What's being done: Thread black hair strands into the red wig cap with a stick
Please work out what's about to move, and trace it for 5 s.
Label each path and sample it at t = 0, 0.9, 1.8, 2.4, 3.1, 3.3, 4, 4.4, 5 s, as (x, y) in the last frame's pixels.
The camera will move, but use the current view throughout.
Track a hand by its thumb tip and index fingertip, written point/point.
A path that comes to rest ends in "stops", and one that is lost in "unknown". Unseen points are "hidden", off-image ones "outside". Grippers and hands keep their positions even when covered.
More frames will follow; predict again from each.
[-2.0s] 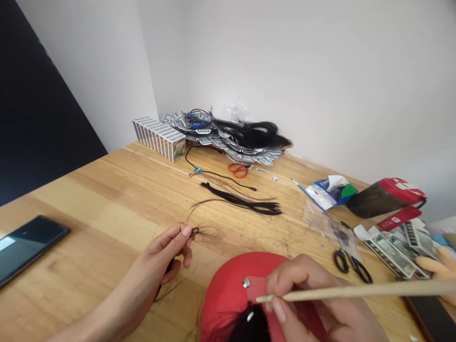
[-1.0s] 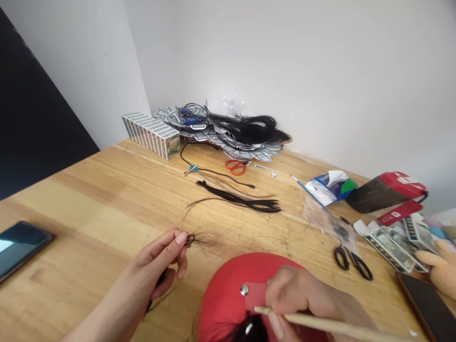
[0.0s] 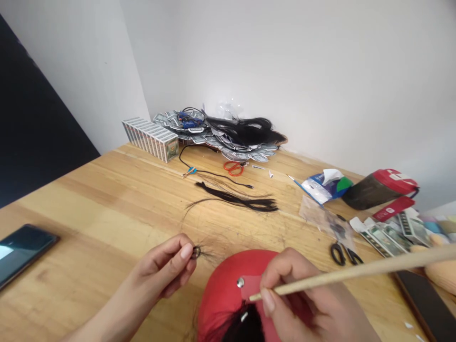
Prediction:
wooden hook stick: hidden (328, 245) (332, 246) (345, 249) hidden hidden (358, 255) (360, 280) (347, 256)
small bunch of black hair strands: (194, 253) (214, 282) (197, 301) (184, 315) (183, 308) (184, 307) (189, 265) (185, 260) (189, 258)
left hand: (193, 243)/(184, 273) (251, 292)/(218, 310) (240, 321)/outside (209, 323)/outside (218, 308)/outside (216, 308)/outside (192, 251)/(189, 289) (188, 243)/(177, 281) (188, 245)/(179, 278)

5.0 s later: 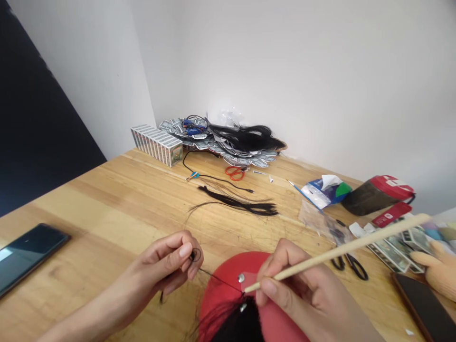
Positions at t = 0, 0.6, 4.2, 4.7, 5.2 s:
wooden hook stick: (336, 253) (321, 245) hidden hidden (344, 299)
small bunch of black hair strands: (194, 255) (202, 263) (205, 249) stops
left hand: (193, 242)/(184, 274) (208, 247)/(194, 275) (206, 241)/(206, 259) (207, 242)/(202, 260) (207, 241)/(205, 257)

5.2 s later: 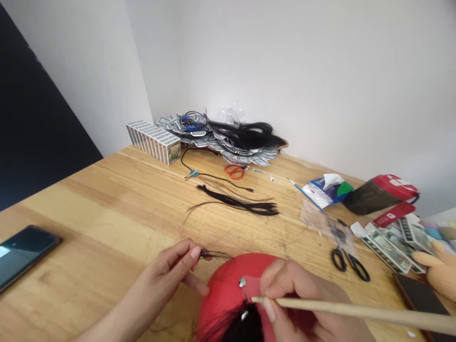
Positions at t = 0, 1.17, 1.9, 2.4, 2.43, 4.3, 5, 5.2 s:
wooden hook stick: (355, 312) (336, 248) (321, 243) (318, 242) (318, 242) (360, 252) (351, 259) (357, 263)
small bunch of black hair strands: (204, 254) outside (221, 290) (225, 297) (225, 298) (183, 315) (186, 267) (186, 268)
right hand: (266, 292)/(268, 310) (263, 279)/(271, 309) (263, 275)/(271, 298) (262, 279)/(266, 301) (262, 278)/(266, 299) (263, 276)/(265, 301) (260, 279)/(263, 308) (257, 282)/(257, 304)

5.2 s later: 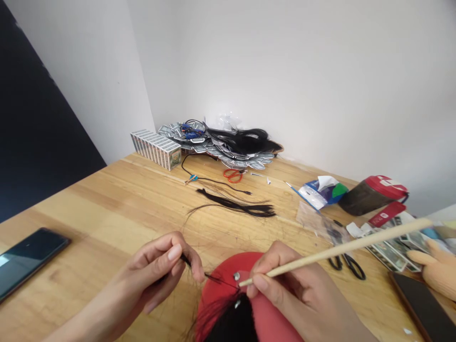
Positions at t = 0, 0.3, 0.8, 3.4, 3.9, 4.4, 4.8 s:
wooden hook stick: (335, 251) (327, 250) (305, 240) hidden hidden hidden (350, 285)
small bunch of black hair strands: (186, 259) (184, 255) (193, 262) (202, 246) (204, 249) (205, 251) (207, 254)
left hand: (186, 241)/(191, 276) (184, 239)/(182, 270) (194, 243)/(186, 275) (204, 238)/(201, 253) (203, 239)/(201, 257) (207, 244)/(202, 260) (207, 244)/(204, 263)
right hand: (250, 272)/(249, 292) (252, 272)/(255, 297) (252, 263)/(257, 291) unknown

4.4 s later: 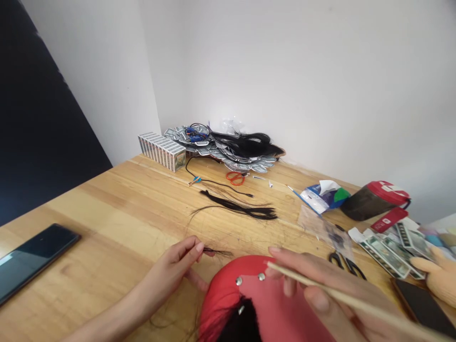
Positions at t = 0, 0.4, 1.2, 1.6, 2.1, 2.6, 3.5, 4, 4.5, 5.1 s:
wooden hook stick: hidden (348, 283) (346, 301) (346, 301) (346, 302) (345, 301) (345, 281) (352, 267) (337, 254) (328, 250)
small bunch of black hair strands: (209, 250) (211, 253) (210, 253) (211, 253) (211, 253) (211, 253) (210, 253) (203, 243) (210, 256) (221, 275)
left hand: (211, 243)/(206, 259) (211, 243)/(208, 262) (208, 244)/(203, 266) (208, 244)/(203, 265) (210, 243)/(203, 265) (209, 243)/(202, 265) (209, 244)/(202, 265) (203, 237)/(201, 254) unknown

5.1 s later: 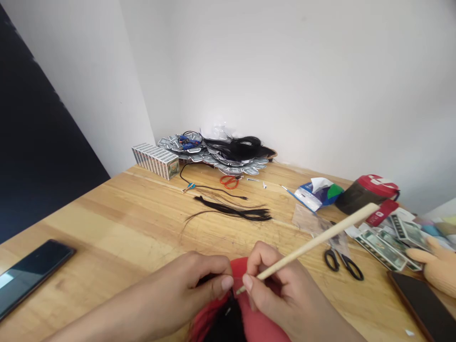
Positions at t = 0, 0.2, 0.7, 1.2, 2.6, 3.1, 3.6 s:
wooden hook stick: (308, 247) (308, 246) (302, 244) (298, 241) (290, 236) stops
small bunch of black hair strands: (208, 278) (209, 282) (213, 291) hidden (201, 281) (214, 287) hidden
left hand: (235, 277)/(221, 302) (234, 281)/(220, 305) (233, 290)/(242, 312) (221, 301)/(226, 332) (233, 287)/(222, 308) (231, 286)/(231, 305) (225, 287)/(230, 310)
right hand: (245, 278)/(254, 288) (243, 278)/(253, 289) (244, 273)/(250, 290) (243, 270)/(251, 292) stops

